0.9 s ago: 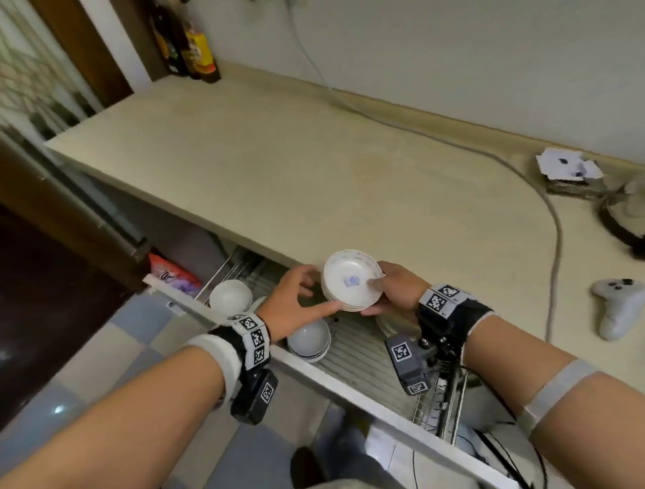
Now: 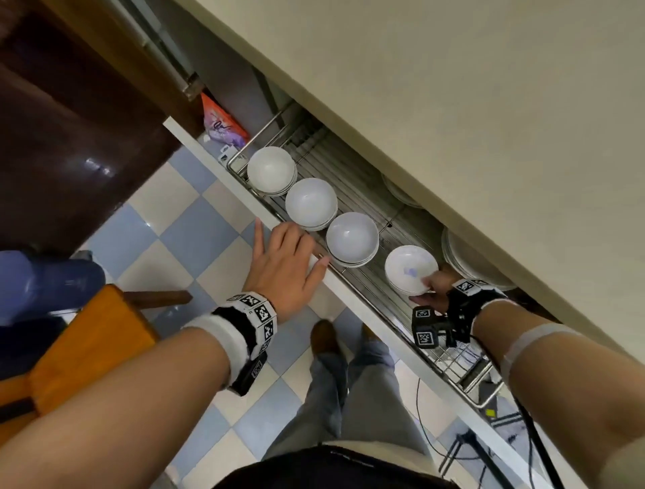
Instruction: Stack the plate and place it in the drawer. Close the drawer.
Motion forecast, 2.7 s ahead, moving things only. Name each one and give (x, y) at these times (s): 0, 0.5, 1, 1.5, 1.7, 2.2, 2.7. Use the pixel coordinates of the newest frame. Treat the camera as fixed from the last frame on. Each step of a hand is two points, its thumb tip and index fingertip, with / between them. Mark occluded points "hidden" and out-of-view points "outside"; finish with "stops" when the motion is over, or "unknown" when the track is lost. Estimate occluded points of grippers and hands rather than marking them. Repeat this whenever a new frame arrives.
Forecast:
stack of small white plates with blue motif: (410, 270) (397, 276) (398, 276) (398, 276) (398, 276) (398, 276) hidden
wire rack drawer with white-edged front: (358, 264) (358, 264) (358, 264) (335, 251) (334, 248) (380, 216) (402, 198)
left hand: (322, 258)/(311, 257) (318, 260)/(313, 259) (327, 260)/(318, 254) (285, 224)/(276, 226) (282, 227)/(290, 221) (318, 152)/(317, 166) (359, 95)/(340, 125)
right hand: (424, 282)/(427, 272) (408, 288)/(411, 286) (429, 280)/(428, 287) (406, 355)/(392, 350) (392, 359)/(387, 349) (459, 297)/(451, 296) (511, 248)/(488, 274)

